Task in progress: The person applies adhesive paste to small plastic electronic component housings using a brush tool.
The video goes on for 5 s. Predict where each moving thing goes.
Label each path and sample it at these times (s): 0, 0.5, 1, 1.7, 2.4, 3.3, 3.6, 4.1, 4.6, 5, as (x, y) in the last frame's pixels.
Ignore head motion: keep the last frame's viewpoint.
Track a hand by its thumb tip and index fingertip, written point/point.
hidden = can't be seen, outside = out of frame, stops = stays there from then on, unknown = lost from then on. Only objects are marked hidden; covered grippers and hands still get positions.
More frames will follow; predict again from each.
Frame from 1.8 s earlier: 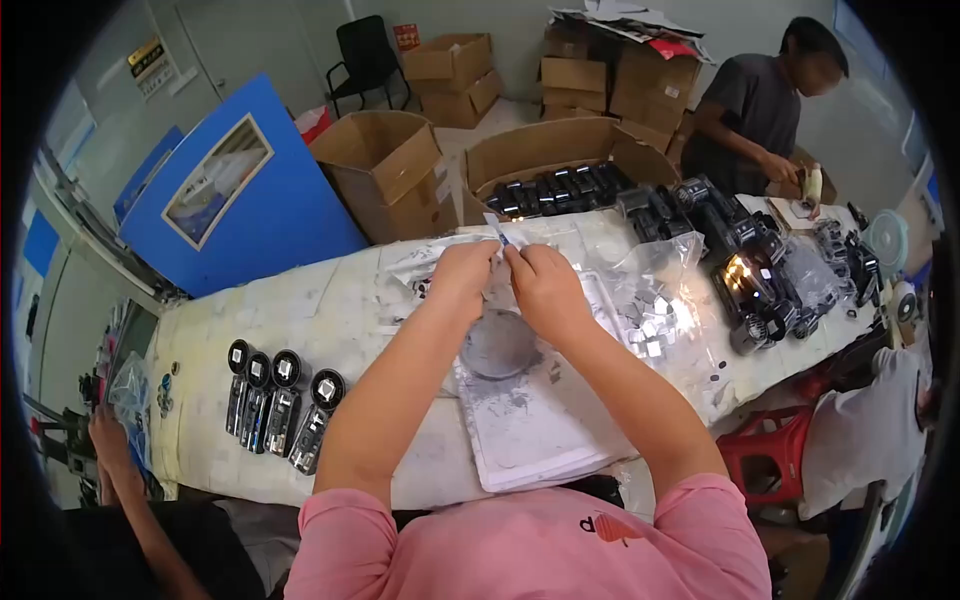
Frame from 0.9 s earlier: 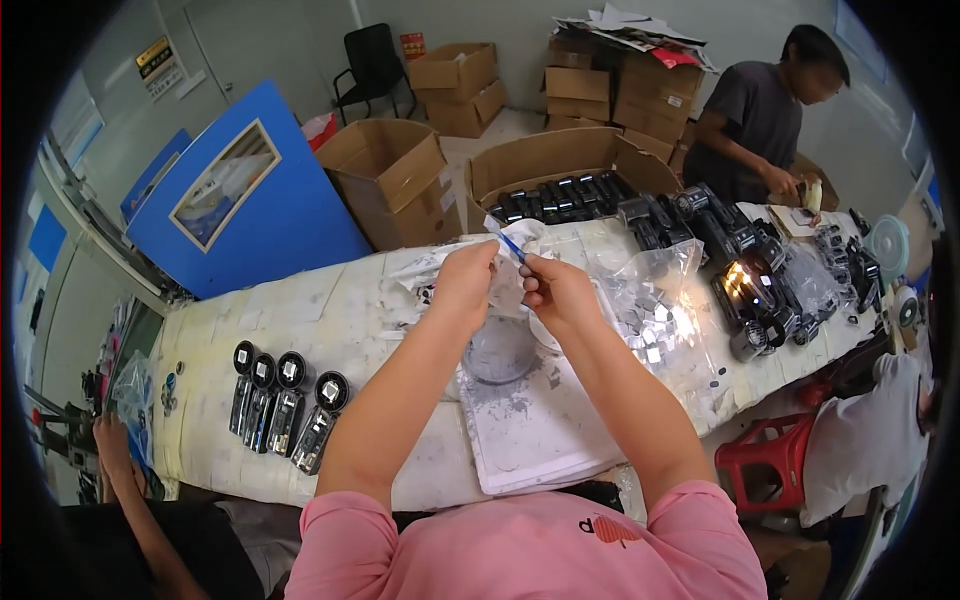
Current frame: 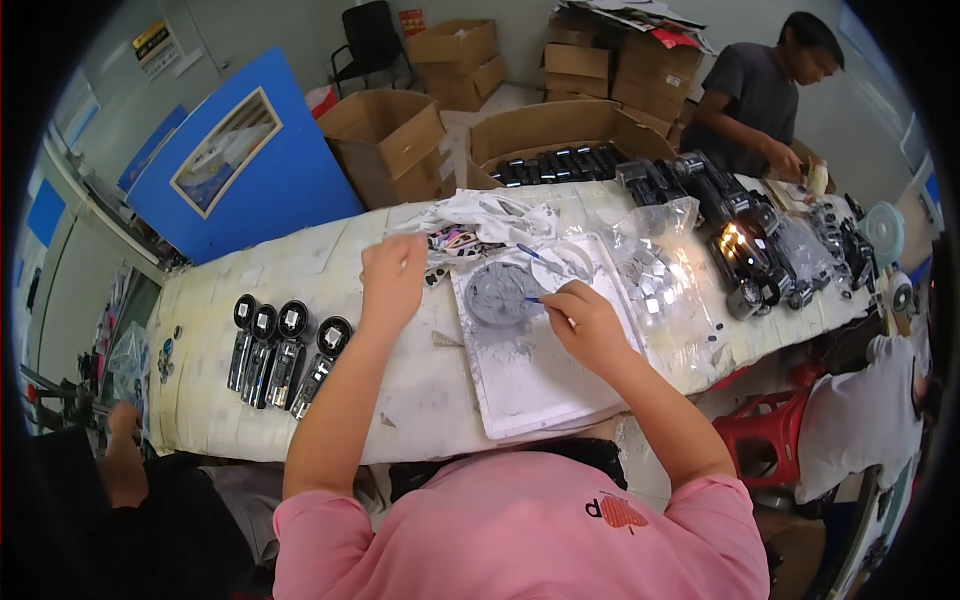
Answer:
blue-handled spatula: (534, 298) (531, 318) stops
black housing with lit LEDs: (739, 261) (739, 261) (739, 261) (739, 261) (740, 263) (734, 246) (535, 425) (435, 408) (424, 384) (436, 384)
left hand: (419, 245)/(422, 244) (422, 369)/(400, 339) (426, 362)/(414, 342) (416, 370)/(407, 351) (404, 382)/(392, 363) (494, 404)/(493, 375) (580, 469)/(606, 435) (471, 433)/(444, 387) (458, 399)/(432, 360) (440, 392)/(434, 376)
right hand: (553, 309)/(545, 300) (568, 345)/(580, 341) (612, 313)/(603, 340) (582, 334)/(587, 353) (749, 286)/(783, 276) (772, 283)/(767, 275) (585, 396)/(571, 404) (595, 329)/(601, 327) (646, 286)/(647, 277) (581, 299)/(582, 292)

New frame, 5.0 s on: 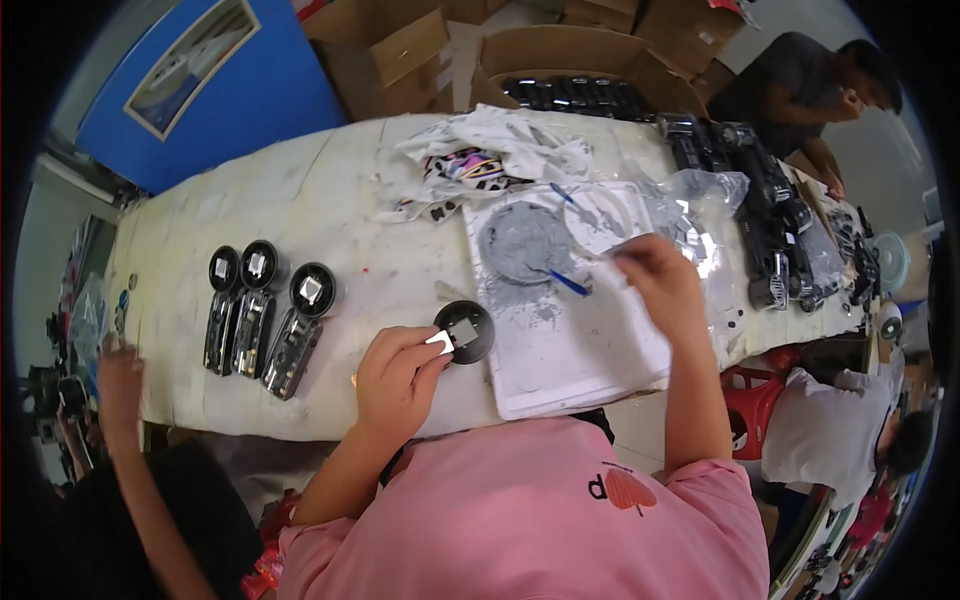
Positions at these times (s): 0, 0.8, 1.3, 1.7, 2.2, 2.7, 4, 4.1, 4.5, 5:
blue-handled spatula: (564, 279) (564, 279) (564, 279) (563, 283) (565, 282) (454, 340) (550, 278) (550, 272) (547, 286) (547, 286)
black housing with lit LEDs: (435, 348) (416, 358) (412, 359) (387, 331) (409, 331) (405, 337) (355, 339) (342, 339) (282, 317) (190, 307)
black round-headed housing: (297, 337) (297, 337) (297, 337) (297, 337) (297, 337) (297, 337) (297, 337) (297, 337) (245, 305) (170, 314)
black round-headed housing: (252, 316) (252, 316) (252, 316) (252, 316) (252, 316) (252, 316) (252, 316) (252, 316) (214, 301) (153, 323)
black round-headed housing: (221, 316) (221, 316) (221, 316) (221, 316) (221, 316) (221, 316) (221, 316) (221, 316) (194, 313) (136, 329)
left hand: (442, 360)/(437, 343) (452, 366)/(448, 356) (460, 360)/(455, 351) (400, 341)/(395, 339) (421, 347)/(419, 338) (428, 348)/(397, 342) (381, 367)/(336, 331) (368, 363)/(314, 324) (292, 331)/(217, 307) (198, 300)/(153, 309)
right hand: (616, 263)/(617, 255) (482, 340)/(467, 332) (480, 366)/(459, 324) (581, 295)/(580, 260) (583, 293)/(579, 284) (492, 358)/(476, 342) (561, 309)/(555, 296) (566, 300)/(560, 287) (557, 307)/(555, 268) (700, 154)/(710, 153)

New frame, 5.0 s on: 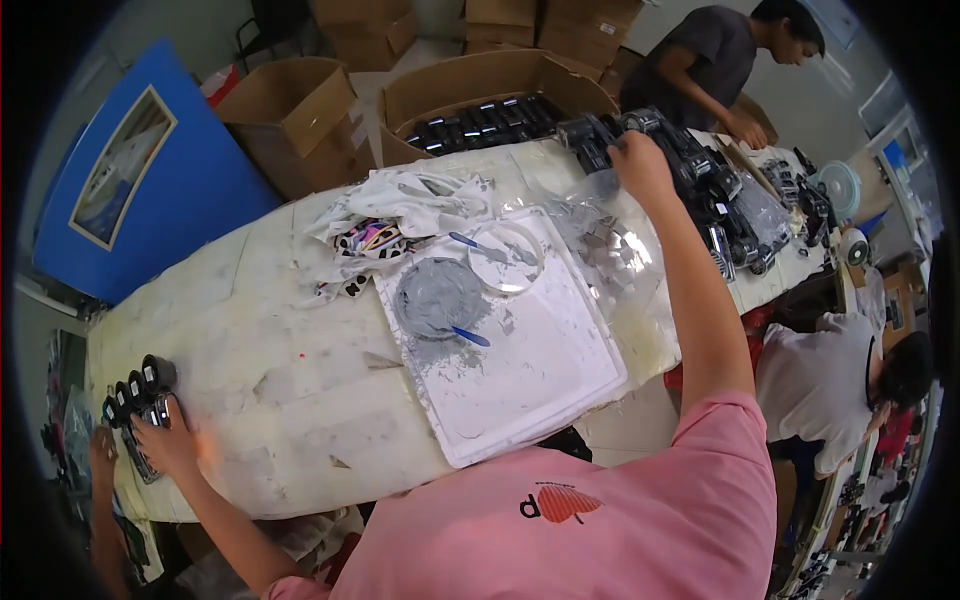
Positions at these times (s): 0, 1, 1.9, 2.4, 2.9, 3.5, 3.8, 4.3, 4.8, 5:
blue-handled spatula: (466, 334) (466, 334) (466, 334) (466, 334) (479, 320) (446, 361) (389, 410) (457, 353) (403, 399) (412, 399)
black round-headed housing: (600, 150) (434, 416) (343, 425) (339, 429) (352, 413) (347, 418) (345, 419) (341, 419) (349, 420) (352, 421)
black round-headed housing: (122, 435) (113, 455) (113, 455) hidden hidden hidden hidden hidden hidden hidden
left hand: (170, 400)/(132, 414) (415, 440)/(364, 325) (352, 431)/(344, 429) (354, 429)/(344, 424) (361, 413)/(352, 406) (362, 423)/(343, 413) (364, 420)/(332, 417) (378, 409)/(374, 393) (367, 436)/(343, 407) (372, 437)/(340, 405)
right hand: (607, 151)/(618, 146) (536, 338)/(522, 326) (426, 373)/(416, 364) (393, 423)/(366, 413) (498, 334)/(488, 318) (467, 369)/(457, 359) (431, 417)/(401, 414) (480, 367)/(464, 351) (445, 415)/(416, 407) (458, 418)/(429, 407)

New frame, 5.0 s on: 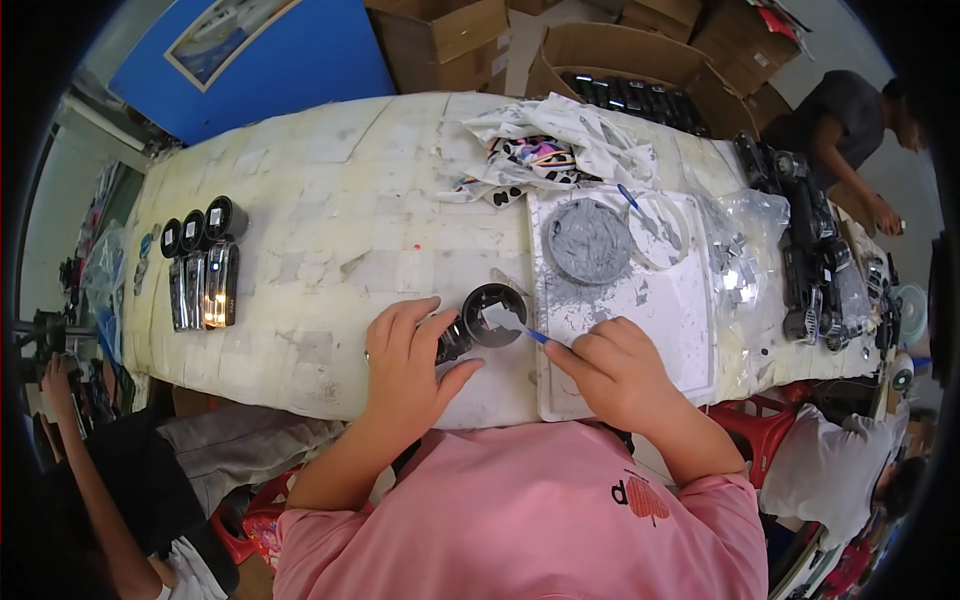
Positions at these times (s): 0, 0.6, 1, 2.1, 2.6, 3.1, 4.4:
blue-handled spatula: (535, 334) (629, 271) (629, 271) (629, 271) (629, 271) (629, 271) (596, 316)
black round-headed housing: (458, 336) (290, 273) (294, 275) (292, 286) stops
black round-headed housing: hidden (806, 231) (790, 281) (434, 312) (433, 328) (430, 335) (449, 327)
left hand: (466, 359)/(452, 314) (298, 287)/(267, 259) (290, 284)/(255, 255) (457, 337)/(449, 293) (445, 338)/(437, 330) (455, 342)/(443, 333) (457, 337)/(449, 319)
right hand: (573, 371)/(554, 349) (796, 228)/(799, 243) (778, 274)/(808, 263) (721, 272)/(724, 267) (544, 316)/(540, 303) (479, 329)/(474, 319) (618, 329)/(615, 315)

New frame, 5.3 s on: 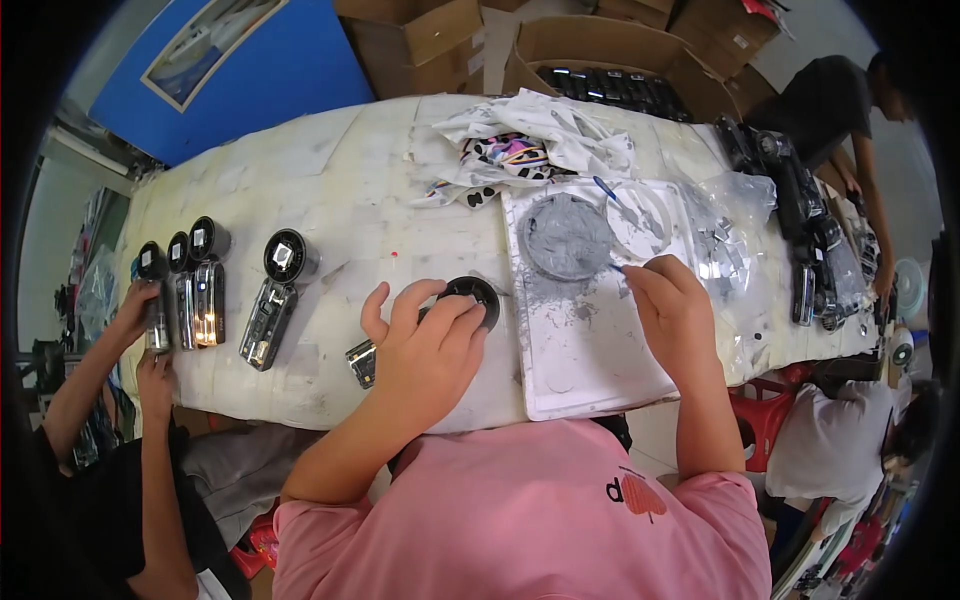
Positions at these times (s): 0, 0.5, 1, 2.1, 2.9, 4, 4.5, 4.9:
blue-handled spatula: (617, 267) (585, 309) (548, 309) (594, 272) (594, 272) (594, 272) (594, 272) (608, 267)
black round-headed housing: (425, 330) (436, 332) (434, 330) (310, 304) (314, 317) stops
black round-headed housing: hidden hidden hidden (785, 172) (428, 329) (429, 343) (437, 346) (454, 338)
left hand: (472, 336)/(474, 314) (452, 357)/(431, 306) (446, 351)/(430, 313) (316, 319)/(273, 297) (447, 353)/(442, 309) (447, 336)/(450, 323) (440, 358)/(445, 331) (455, 349)/(460, 327)
right hand: (639, 282)/(635, 271) (595, 324)/(587, 305) (576, 332)/(562, 314) (777, 191)/(796, 173) (700, 233)/(703, 228) (493, 322)/(484, 311) (517, 345)/(502, 332) (626, 289)/(621, 271)

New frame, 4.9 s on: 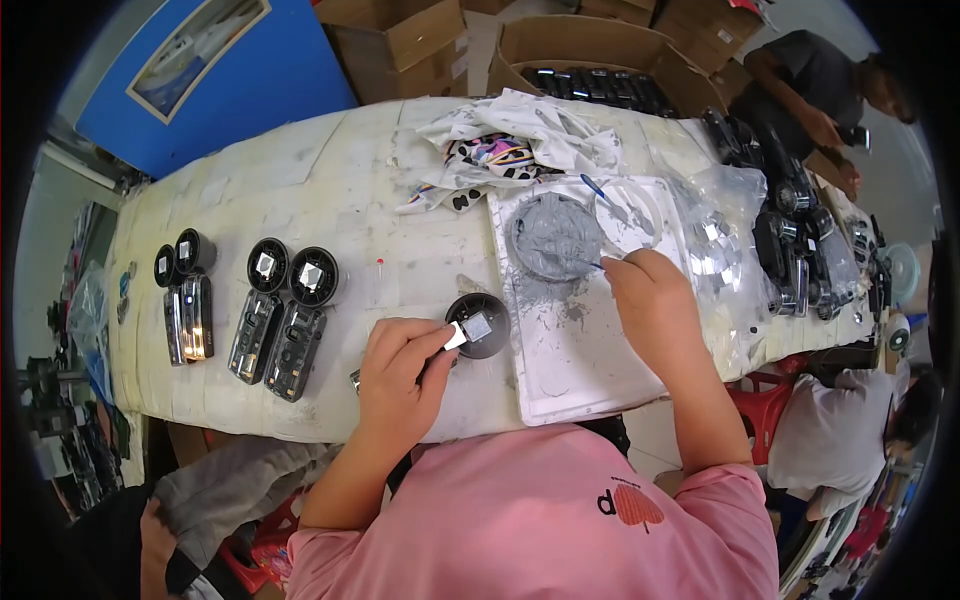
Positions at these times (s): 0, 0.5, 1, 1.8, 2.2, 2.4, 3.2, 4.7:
blue-handled spatula: (597, 265) (571, 319) (530, 349) (544, 333) (535, 347) (594, 267) (583, 273) (583, 273)
black round-headed housing: (442, 345) (434, 354) (434, 353) (445, 348) (441, 350) (436, 351) (315, 353) (316, 399)
black round-headed housing: hidden hidden hidden hidden hidden hidden (774, 235) (400, 380)
left hand: (444, 356)/(448, 333) (450, 364)/(441, 338) (455, 360)/(434, 330) (472, 372)/(457, 320) (471, 374)/(443, 315) (488, 368)/(478, 308) (328, 350)/(254, 327) (376, 371)/(373, 296)
right hand: (617, 287)/(611, 270) (596, 332)/(588, 318) (565, 366)/(547, 347) (578, 353)/(566, 334) (573, 367)/(557, 355) (615, 295)/(609, 280) (762, 241)/(767, 241) (688, 259)/(687, 246)

